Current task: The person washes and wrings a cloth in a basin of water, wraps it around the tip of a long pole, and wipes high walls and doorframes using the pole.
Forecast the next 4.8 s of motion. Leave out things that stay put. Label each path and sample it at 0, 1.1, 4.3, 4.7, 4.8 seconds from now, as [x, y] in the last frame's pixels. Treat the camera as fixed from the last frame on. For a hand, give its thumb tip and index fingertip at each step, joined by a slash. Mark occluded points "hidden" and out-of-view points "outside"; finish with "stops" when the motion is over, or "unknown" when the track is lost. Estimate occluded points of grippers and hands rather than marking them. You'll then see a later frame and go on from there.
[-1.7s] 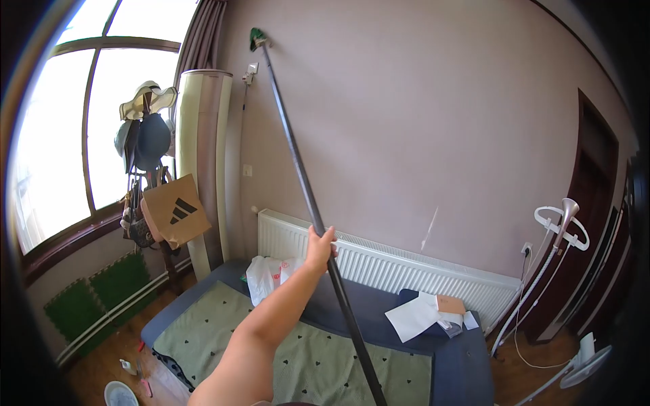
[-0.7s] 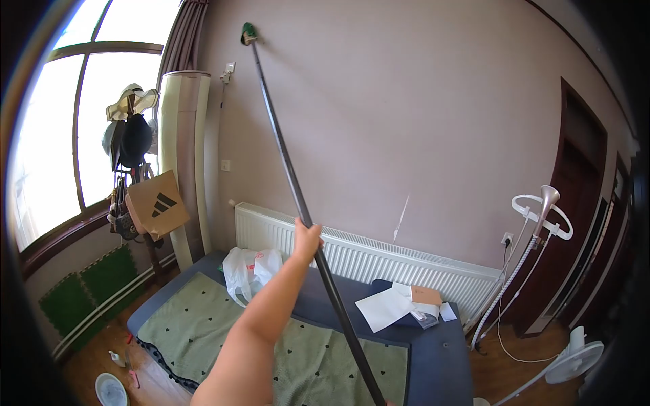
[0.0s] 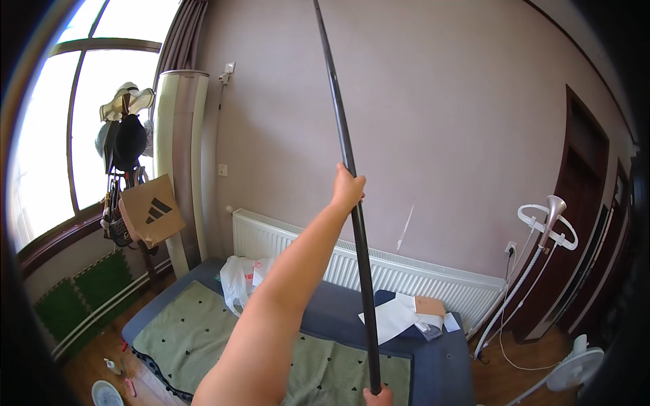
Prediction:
long dark pole: [356, 208] [369, 225] [502, 315] [538, 285] [552, 279]
green cloth: hidden [315, 14] hidden [555, 106] [571, 113]
left hand: [359, 179]/[346, 169] [390, 254]/[375, 248] [531, 328]/[521, 329] [559, 315]/[549, 315] [570, 313]/[562, 312]
right hand: [365, 390]/[368, 396] outside outside outside outside

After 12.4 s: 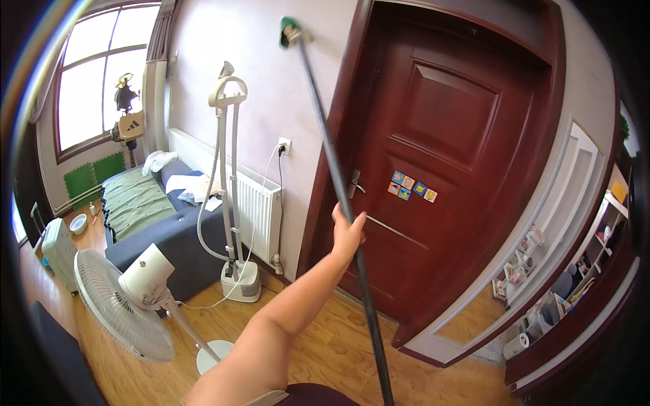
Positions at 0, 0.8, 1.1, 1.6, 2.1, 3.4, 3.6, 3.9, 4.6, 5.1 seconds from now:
long dark pole: hidden [332, 222] [374, 223] [400, 252] [449, 200] [533, 157] [545, 150] [542, 112] [582, 154] [628, 235]
green cloth: hidden [265, 55] [312, 21] [343, 25] outside hidden hidden hidden hidden hidden

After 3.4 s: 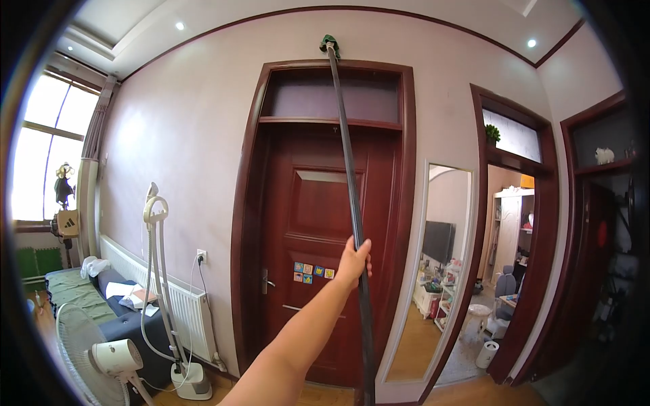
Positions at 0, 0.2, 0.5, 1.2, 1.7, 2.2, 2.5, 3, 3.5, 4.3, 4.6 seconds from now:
long dark pole: [346, 221] [353, 214] [324, 200] [364, 206] [452, 224] [400, 233] [320, 232] [237, 232] [304, 227] [293, 230] [315, 234]
green cloth: [303, 38] [313, 29] [276, 21] [329, 19] [437, 30] [391, 25] [304, 28] [221, 48] [264, 25] hidden hidden

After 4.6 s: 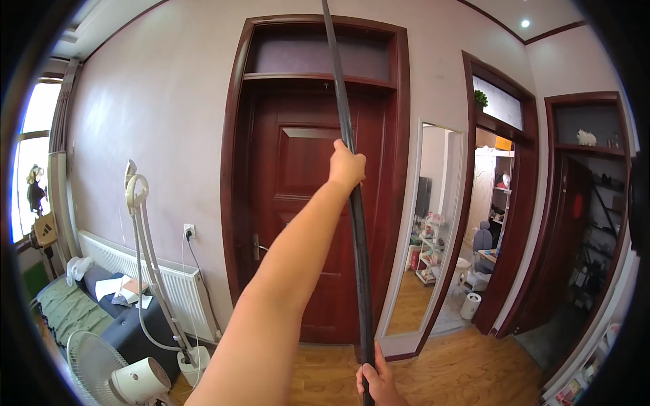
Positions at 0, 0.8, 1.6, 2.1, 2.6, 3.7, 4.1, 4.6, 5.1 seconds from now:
long dark pole: [355, 198] [295, 222] hidden hidden [302, 267] hidden hidden [427, 276] [365, 281]
green cloth: hidden [270, 2] hidden hidden outside hidden hidden outside outside
left hand: [360, 159]/[346, 149] [304, 196]/[292, 187] unknown
right hand: [365, 364]/[377, 340] outside/[349, 401] unknown

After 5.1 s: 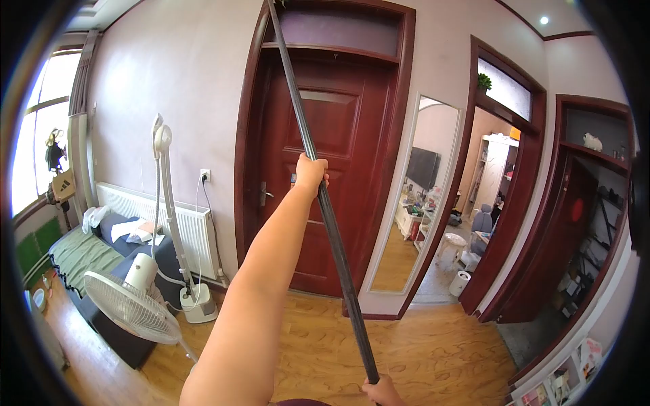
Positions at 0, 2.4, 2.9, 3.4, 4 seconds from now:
long dark pole: [322, 193] hidden hidden [474, 238] [380, 222]
green cloth: [279, 3] hidden hidden [413, 25] [345, 20]

